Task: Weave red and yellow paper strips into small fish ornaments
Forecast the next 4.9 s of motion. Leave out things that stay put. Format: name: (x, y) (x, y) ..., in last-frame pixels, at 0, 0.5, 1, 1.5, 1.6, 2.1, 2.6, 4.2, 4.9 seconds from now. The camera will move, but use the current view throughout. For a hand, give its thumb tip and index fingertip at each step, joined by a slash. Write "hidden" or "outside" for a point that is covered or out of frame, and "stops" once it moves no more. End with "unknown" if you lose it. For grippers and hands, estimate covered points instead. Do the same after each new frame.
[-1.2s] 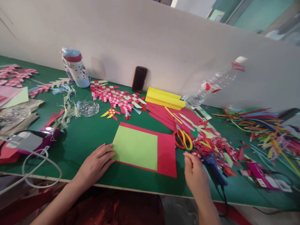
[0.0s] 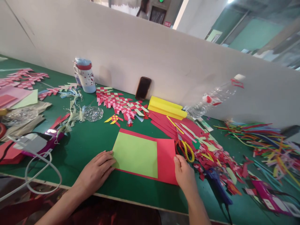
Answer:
light green paper sheet: (136, 155) (136, 155) (134, 154) (134, 152) (134, 152) (134, 153) (134, 153) (133, 154) (122, 154)
red paper sheet: (166, 159) (165, 159) (165, 153) (165, 159) (165, 160) (165, 161) (166, 161) (167, 162) (155, 151)
left hand: (113, 166)/(116, 162) (113, 165)/(116, 162) (112, 165)/(116, 160) (111, 163)/(113, 152) (111, 163)/(113, 153) (111, 163)/(112, 153) (112, 148)/(113, 143) (123, 141)/(123, 138) (110, 142)/(107, 137)
right hand: (175, 158)/(173, 157) (174, 158)/(173, 157) (151, 164)/(149, 154) (139, 171)/(137, 161) (139, 171)/(137, 161) (138, 172)/(136, 164) (139, 173)/(136, 164) (141, 173)/(138, 162) (183, 152)/(182, 146)

